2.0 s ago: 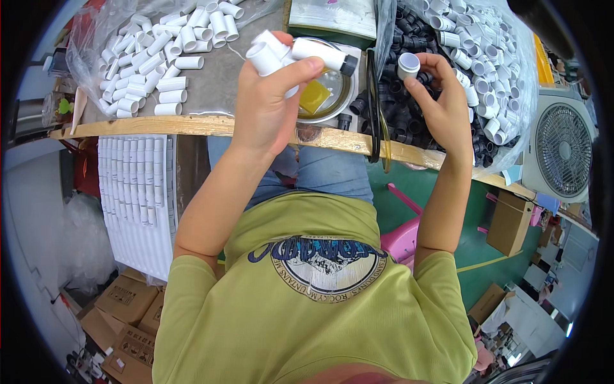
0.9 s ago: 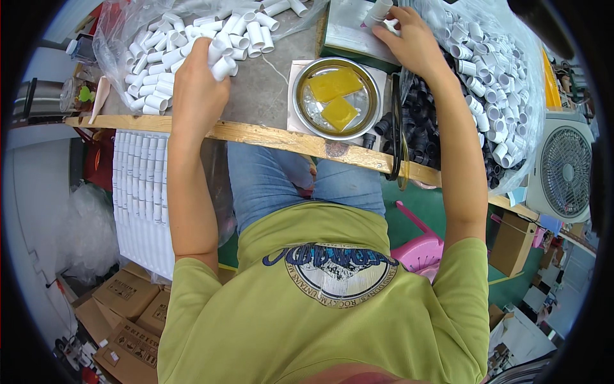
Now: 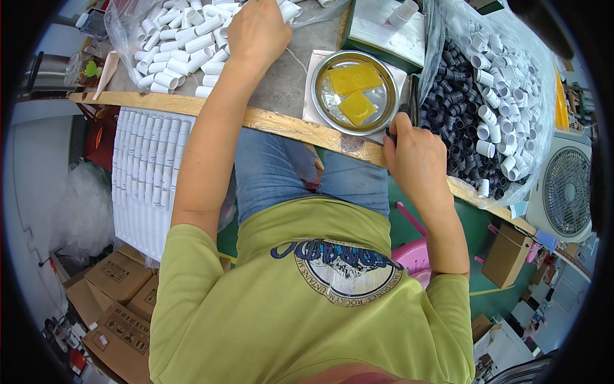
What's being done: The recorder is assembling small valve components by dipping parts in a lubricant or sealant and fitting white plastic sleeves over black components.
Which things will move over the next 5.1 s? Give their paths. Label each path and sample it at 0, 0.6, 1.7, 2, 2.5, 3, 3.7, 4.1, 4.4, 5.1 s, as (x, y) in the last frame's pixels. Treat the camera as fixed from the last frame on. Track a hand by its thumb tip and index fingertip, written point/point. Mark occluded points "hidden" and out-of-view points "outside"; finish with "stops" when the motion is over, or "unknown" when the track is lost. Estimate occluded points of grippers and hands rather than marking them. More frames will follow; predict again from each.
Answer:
bunch of assembled white tubes: (262, 34) (285, 63) (378, 91) (369, 80) (362, 56) (368, 20) (354, 4) outside (347, 64) (315, 205)
white plastic tube: (406, 11) (406, 11) (406, 11) (406, 11) (406, 11) (406, 11) (387, 5) (378, 2) (388, 93) (334, 169)
white plastic tube: (289, 12) (316, 69) (407, 108) (405, 103) (389, 79) (403, 51) (446, 47) (405, 12) (396, 19) (396, 19)
black plastic insert: (391, 132) (359, 104) (422, 100) (428, 101) hidden hidden hidden hidden hidden hidden
short white sleeve: hidden hidden (475, 101) (449, 101) (416, 94) (412, 85) (422, 57) (395, 22) (397, 22) hidden
left hand: (287, 17)/(270, 1) (317, 90)/(309, 58) (398, 120)/(396, 98) (399, 115)/(395, 90) (385, 88)/(389, 57) (409, 52)/(395, 25) (396, 8)/outside (371, 9)/outside (366, 84)/(382, 68) (314, 190)/(319, 178)
right hand: (388, 139)/(401, 138) (368, 116)/(365, 106) (483, 107)/(475, 83) (455, 112)/(446, 75) (406, 107)/(414, 80) (428, 76)/(391, 60) (433, 63)/(414, 40) (400, 32)/(411, 19) (405, 95)/(384, 64) (333, 174)/(334, 163)

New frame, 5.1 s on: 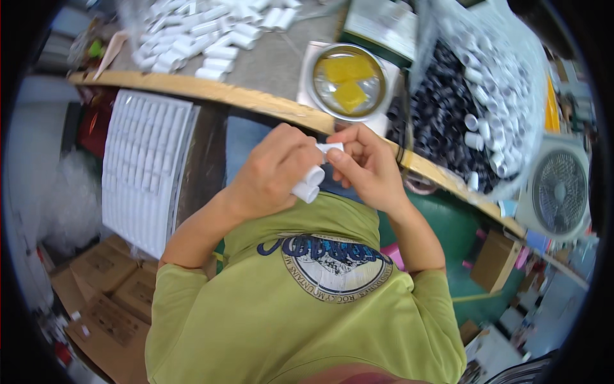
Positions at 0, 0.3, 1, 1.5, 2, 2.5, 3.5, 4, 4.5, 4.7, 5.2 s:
bunch of assembled white tubes: (308, 183) (167, 159) hidden hidden hidden hidden hidden hidden hidden hidden hidden
white plastic tube: (381, 19) (381, 19) (381, 19) (381, 19) (381, 19) (381, 19) (381, 19) (390, 7) (379, 107) (374, 95) (269, 3)
white plastic tube: (210, 75) (210, 75) (210, 75) (210, 75) (215, 72) (373, 91) (429, 99) (409, 15) (402, 17) stops
black plastic insert: hidden hidden hidden (398, 78) (357, 92) (391, 89) (442, 106) hidden hidden hidden hidden
short white sleeve: hidden hidden hidden hidden hidden hidden (449, 109) (400, 24) (394, 23) stops
left hand: (308, 170)/(314, 155) (175, 165)/(165, 153) (141, 189)/(123, 179) (156, 101)/(155, 84) (212, 78)/(212, 67) (362, 104)/(373, 84) (412, 110)/(423, 89) (376, 10)/outside (366, 138)/(373, 130) (359, 106)/(364, 85) (281, 13)/(269, 11)
right hand: (327, 155)/(328, 146) (442, 90)/(449, 97) (463, 92)/(463, 93) (402, 86)/(405, 81) (362, 102)/(361, 95) (392, 101)/(390, 91) (445, 119)/(454, 101) (400, 30)/(406, 21) (378, 113)/(378, 97) (373, 96)/(381, 94) (436, 74)/(440, 63)

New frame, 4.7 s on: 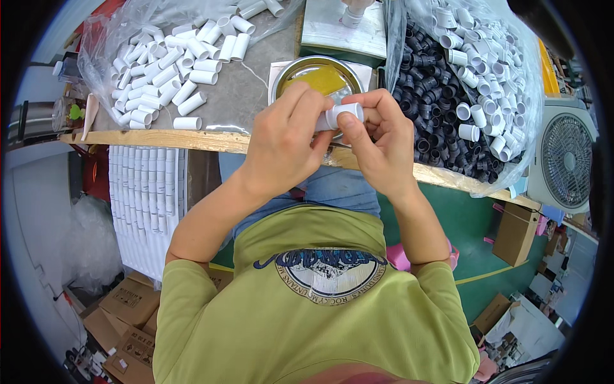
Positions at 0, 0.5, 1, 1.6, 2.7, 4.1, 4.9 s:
white plastic tube: (338, 116) (215, 36) (227, 49) (216, 94) (282, 136) (330, 56) (302, 126)
white plastic tube: (353, 13) (353, 13) (353, 13) (353, 13) (353, 13) (353, 13) (348, 128)
white plastic tube: hidden hidden (248, 38) (245, 78) (324, 124) (373, 63) (352, 9)
short white sleeve: hidden hidden hidden hidden hidden (384, 74) (348, 17)
left hand: (327, 129)/(325, 107) (230, 42)/(219, 43) (248, 53)/(237, 45) (246, 84)/(255, 65) (319, 140)/(316, 111) (353, 78)/(358, 51) (327, 147)/(329, 113)
right hand: (337, 116)/(348, 109) (412, 63)/(414, 51) (415, 71)/(418, 65) (411, 97)/(415, 91) (387, 126)/(402, 111) (377, 85)/(390, 70) (341, 141)/(348, 120)

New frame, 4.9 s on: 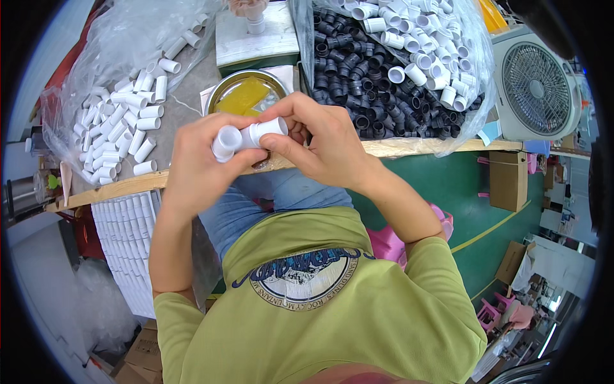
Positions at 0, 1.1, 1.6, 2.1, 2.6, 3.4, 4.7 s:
white plastic tube: (226, 143) (159, 169) (141, 159) (137, 161) (146, 149) hidden (171, 136)
white plastic tube: (265, 132) (169, 139) (150, 140) (144, 143) (147, 133) hidden (169, 116)
short white printed sleeve: hidden (417, 59) (465, 116) hidden hidden hidden hidden
left hand: (259, 155)/(252, 123) (176, 152)/(164, 139) (160, 144)/(156, 132) (154, 145)/(152, 137) (169, 137)/(159, 128) (148, 106)/(147, 84) (185, 117)/(187, 99)
right hand: (264, 145)/(265, 124) (397, 77)/(402, 68) (474, 117)/(469, 107) (550, 160)/(550, 161) (514, 109)/(513, 101) (359, 84)/(360, 79) (386, 53)/(392, 54)

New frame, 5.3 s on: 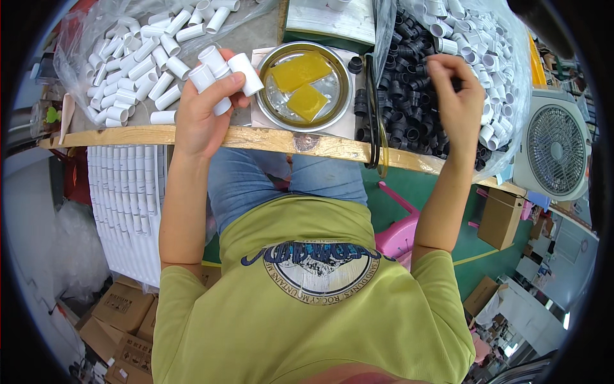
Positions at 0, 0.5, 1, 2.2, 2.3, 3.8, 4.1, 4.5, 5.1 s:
white plastic tube: (208, 88) (207, 95) (218, 102) (301, 91) (306, 99) (280, 148) (286, 204) (136, 209) hidden
white plastic tube: (216, 63) (208, 69) (212, 74) (298, 53) (302, 62) (279, 114) hidden hidden hidden
white plastic tube: outside outside outside outside outside (321, 147) (315, 169) hidden hidden
white plastic tube: (246, 74) (242, 76) (252, 84) (350, 87) (350, 90) outside stops
black plastic insert: hidden (348, 83) (314, 92) (381, 87) (374, 89) hidden hidden hidden hidden
short white sleeve: hidden hidden hidden (396, 97) (393, 98) (331, 4) (331, 4) hidden hidden
left hand: (236, 78)/(235, 56) (231, 79)/(227, 59) (252, 91)/(236, 69) (343, 103)/(325, 70) (338, 109)/(326, 71) (303, 160)/(299, 125) (297, 192)/(289, 180) (145, 200)/(133, 198) (114, 245)/(103, 238)
right hand: (432, 64)/(430, 61) (343, 93)/(350, 81) (322, 105)/(320, 96) (386, 111)/(378, 78) (382, 111)/(374, 77) (325, 148)/(321, 130) (316, 169)/(313, 155) (375, 64)/(372, 47) (387, 50)/(390, 45)

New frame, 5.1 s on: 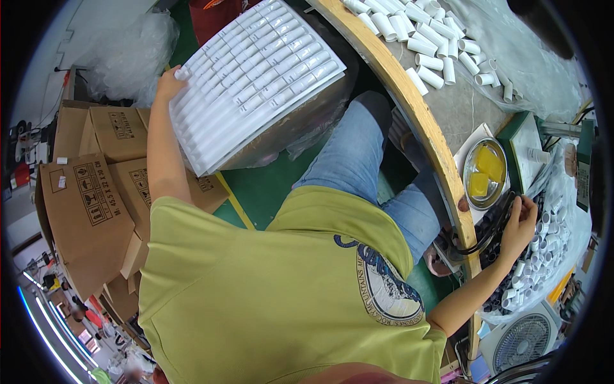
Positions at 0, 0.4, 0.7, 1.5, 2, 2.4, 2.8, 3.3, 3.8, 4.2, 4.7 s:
white plastic tube: (539, 156) (539, 156) (539, 156) (539, 156) (539, 156) (539, 156) (535, 143) (496, 205) (459, 255) (500, 174) hidden
white plastic tube: (416, 82) (416, 82) (416, 82) (501, 183) (510, 199) (528, 208) (540, 160) (543, 165) stops
black plastic insert: hidden hidden (507, 198) (505, 192) (514, 206) (528, 214) hidden hidden hidden hidden hidden
short white sleeve: (534, 228) (534, 228) (534, 228) (534, 228) (529, 225) (531, 220) (534, 160) stops
left hand: (182, 82)/(180, 67) (181, 72)/(176, 66) (365, 41)/(373, 34) (487, 184)/(500, 162) (500, 196)/(509, 184) (518, 205)/(530, 199) (531, 151)/(537, 139) (483, 223)/(485, 214) (449, 255)/(445, 257) (492, 178)/(509, 166) (467, 80)/(465, 65)
right hand: (520, 199)/(521, 198) (527, 211)/(527, 200) (508, 205)/(512, 202) (497, 202)/(503, 197) (525, 223)/(537, 225) (520, 220)/(532, 215) (527, 158)/(535, 158) (498, 211)/(507, 201) (448, 277)/(466, 270) (515, 206)/(509, 203) (533, 225)/(538, 218)

